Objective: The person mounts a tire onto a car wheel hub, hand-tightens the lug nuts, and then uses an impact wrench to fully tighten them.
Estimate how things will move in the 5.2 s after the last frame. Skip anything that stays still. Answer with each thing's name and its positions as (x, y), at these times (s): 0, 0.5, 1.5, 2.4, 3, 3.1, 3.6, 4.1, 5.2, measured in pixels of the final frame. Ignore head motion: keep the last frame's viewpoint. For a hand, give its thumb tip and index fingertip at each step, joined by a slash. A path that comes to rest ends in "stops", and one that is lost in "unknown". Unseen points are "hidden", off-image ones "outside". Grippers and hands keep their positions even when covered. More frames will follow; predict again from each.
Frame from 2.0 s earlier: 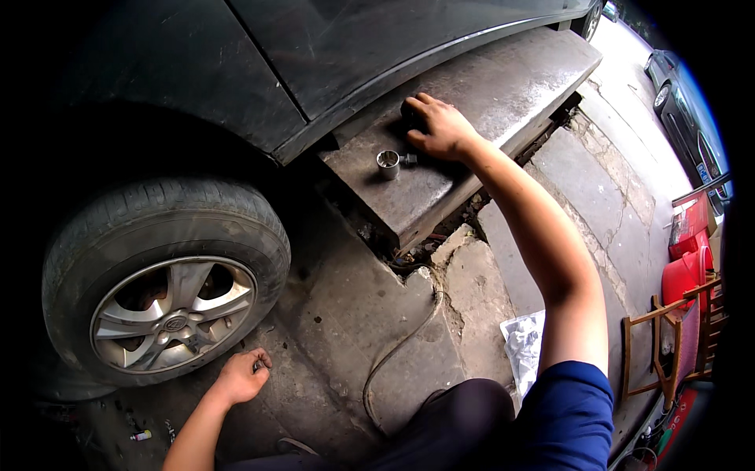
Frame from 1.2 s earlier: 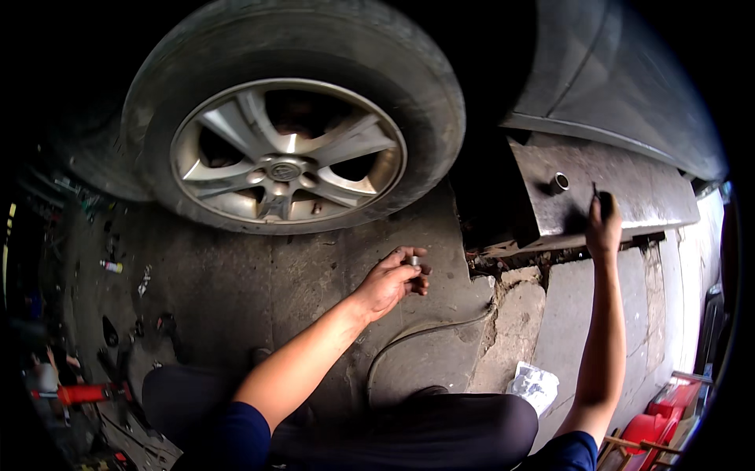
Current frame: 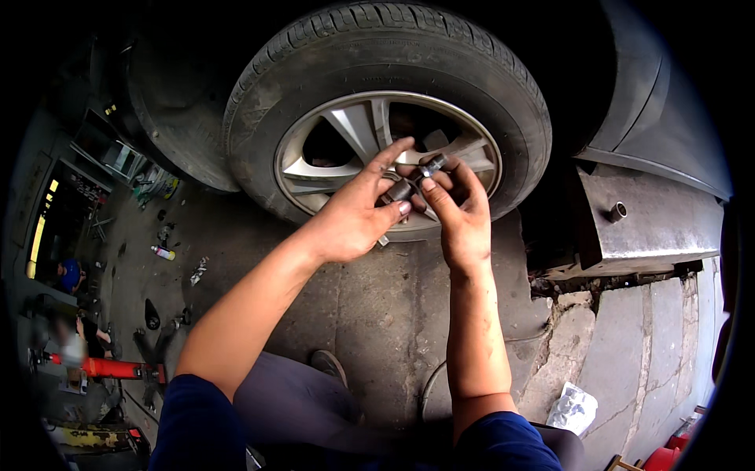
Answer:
deep metal socket: (398, 192) (366, 218) (417, 182) stops
steel lug nut: (432, 166) (388, 200) hidden hidden hidden hidden hidden hidden hidden
steel lug nut: hidden hidden (325, 249) (335, 261) (336, 262) (336, 262) (339, 261) (338, 259) (332, 245)
left hand: (408, 210)/(410, 148) (369, 233)/(373, 171) (347, 224)/(353, 213) (356, 233)/(360, 227) (357, 235)/(360, 227) (357, 236)/(360, 228) (357, 235)/(361, 228) (356, 232)/(362, 228) (338, 227)/(346, 244)
right hand: (427, 182)/(428, 161) (379, 215)/(385, 203) (423, 181)/(420, 186) (431, 181)/(405, 180) (428, 175)/(398, 184) (433, 177)/(401, 179) stops

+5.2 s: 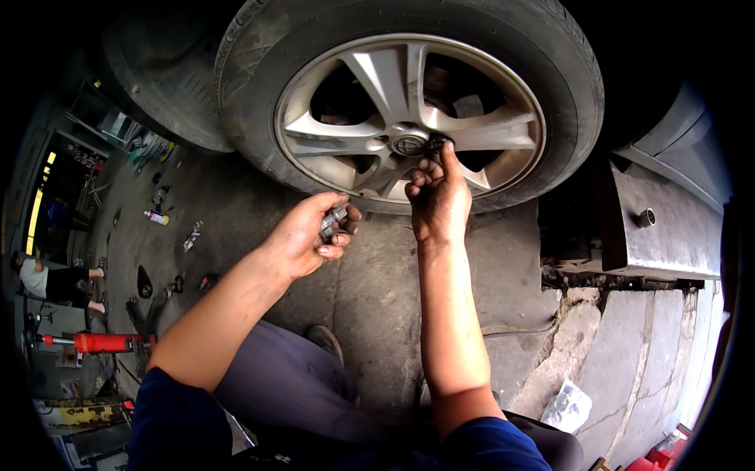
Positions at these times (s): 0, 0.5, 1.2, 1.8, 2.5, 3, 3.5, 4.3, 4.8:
deep metal socket: (438, 147) (443, 146) (452, 146) (447, 145) (441, 142) (437, 146) (381, 189) (410, 140) (407, 133)
steel lug nut: (335, 217) (356, 202) (384, 197) (376, 208) (372, 199) (367, 197) (349, 177) (408, 127) hidden
steel lug nut: (327, 233) (336, 228) (339, 230) (343, 232) hidden hidden hidden hidden hidden
left hand: (342, 196)/(351, 217) (351, 202)/(364, 190) (369, 189)/(376, 195) (365, 197)/(371, 200) (360, 190)/(364, 191) (358, 191)/(363, 188) (337, 157)/(346, 165) (334, 163)/(346, 173) (338, 176)/(343, 180)
right hand: (456, 147)/(425, 148) (459, 146)/(425, 145) (461, 147)/(434, 143) (459, 147)/(435, 151) (457, 145)/(424, 145) (454, 145)/(421, 149) (383, 198)/(386, 197) (411, 154)/(398, 167) (432, 133)/(387, 144)

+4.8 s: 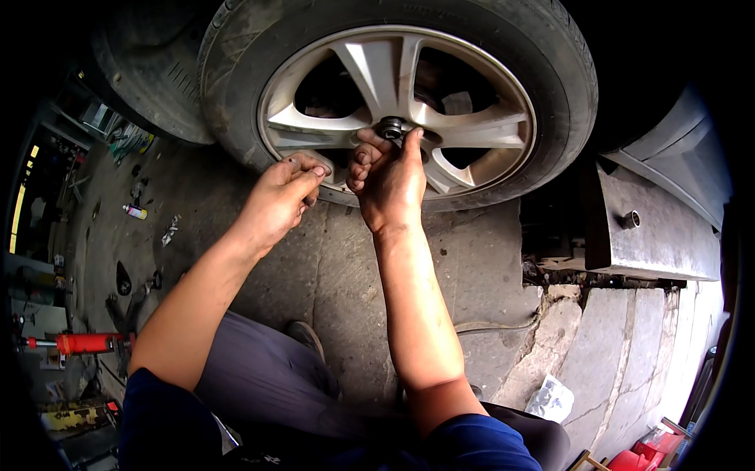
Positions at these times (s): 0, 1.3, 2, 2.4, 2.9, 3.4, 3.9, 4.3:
steel lug nut: hidden hidden hidden hidden hidden (311, 181) (314, 179) (331, 182)
left hand: (320, 171)/(325, 176) (332, 178)/(337, 183) (333, 176)/(337, 179) (333, 180)/(336, 184) (322, 187)/(331, 179) (319, 182)/(328, 168) (321, 184)/(326, 169) (329, 178)/(328, 170)

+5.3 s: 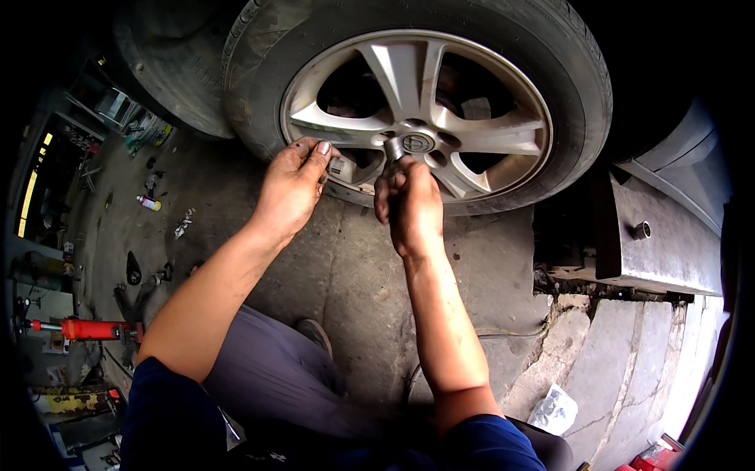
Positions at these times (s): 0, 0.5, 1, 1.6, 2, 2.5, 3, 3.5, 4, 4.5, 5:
deep metal socket: (395, 153) (371, 191) (376, 188) (403, 158) (397, 161) (399, 159) (394, 161) (400, 159) (398, 162) (403, 157) (413, 164)
left hand: (329, 145)/(337, 159) (356, 162)/(354, 172) (368, 166)/(367, 155) (358, 173)/(357, 168) (356, 179)/(357, 171) (361, 183)/(361, 175) (371, 190)/(367, 182) (371, 188)/(369, 180) (366, 193)/(367, 187) (354, 191)/(357, 186) (350, 188)/(355, 185)
right hand: (405, 162)/(390, 174) (372, 199)/(374, 204) (384, 188)/(374, 196) (401, 158)/(393, 171) (419, 165)/(386, 172) (418, 167)/(388, 163) (416, 158)/(399, 165) (421, 161)/(396, 160) (417, 168)/(386, 168) (404, 161)/(380, 167) (404, 161)/(377, 166)

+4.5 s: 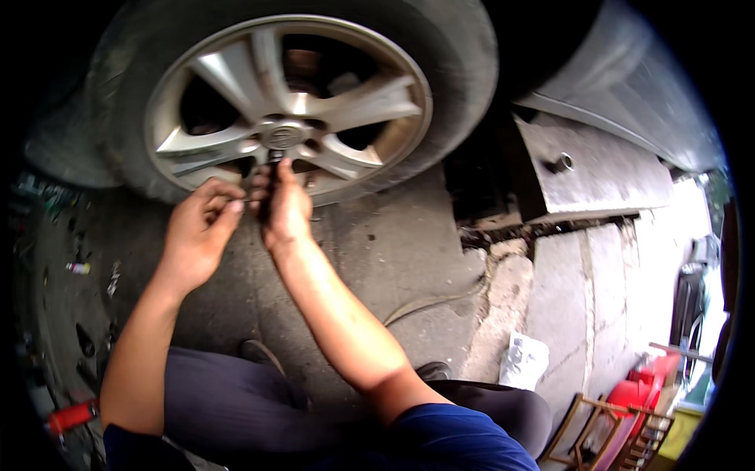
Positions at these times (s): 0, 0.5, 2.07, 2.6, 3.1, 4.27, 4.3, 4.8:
deep metal socket: (276, 158) (289, 162) hidden hidden hidden (299, 156) (299, 156) hidden
left hand: (237, 207)/(240, 200) (233, 204)/(238, 200) (266, 204)/(265, 206) (297, 216)/(290, 206) (300, 226)/(289, 220) (371, 354)/(387, 312) (366, 356)/(379, 318) (244, 454)/(247, 436)
right hand: (287, 160)/(265, 173) (287, 160)/(262, 172) (313, 150)/(286, 159) (318, 154)/(300, 165) (303, 189)/(293, 198) (460, 307)/(462, 310) (466, 323)/(468, 325) outside

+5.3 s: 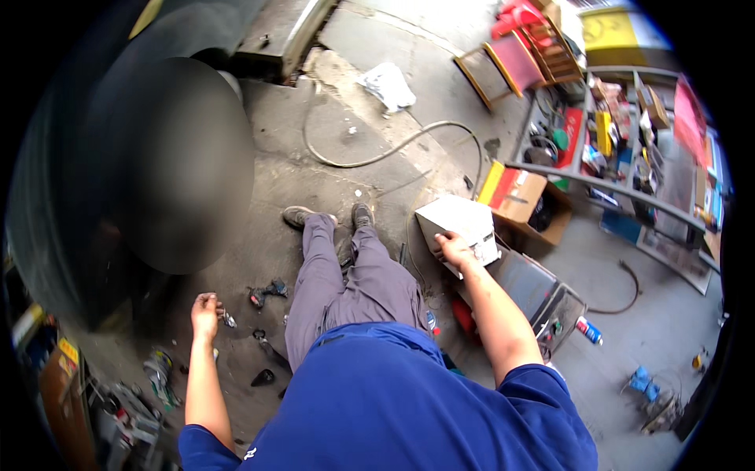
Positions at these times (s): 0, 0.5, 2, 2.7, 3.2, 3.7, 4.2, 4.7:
air hose with metal coupler: hidden hidden (124, 362) (143, 324) (121, 380) (113, 390) (130, 422) (121, 427)
left hand: (214, 295)/(216, 296) (280, 374)/(284, 375) (227, 401)/(231, 399) (177, 372)/(178, 371) (117, 378)/(120, 369) (91, 387)/(95, 390) (130, 411)/(129, 408) (158, 416)/(157, 412)
right hand: (435, 236)/(436, 240) (425, 219)/(427, 222) (121, 339)/(123, 336) (153, 317)/(151, 308) (127, 379)/(129, 374) (155, 377)/(160, 372) (246, 428)/(247, 426) (255, 423)/(255, 420)

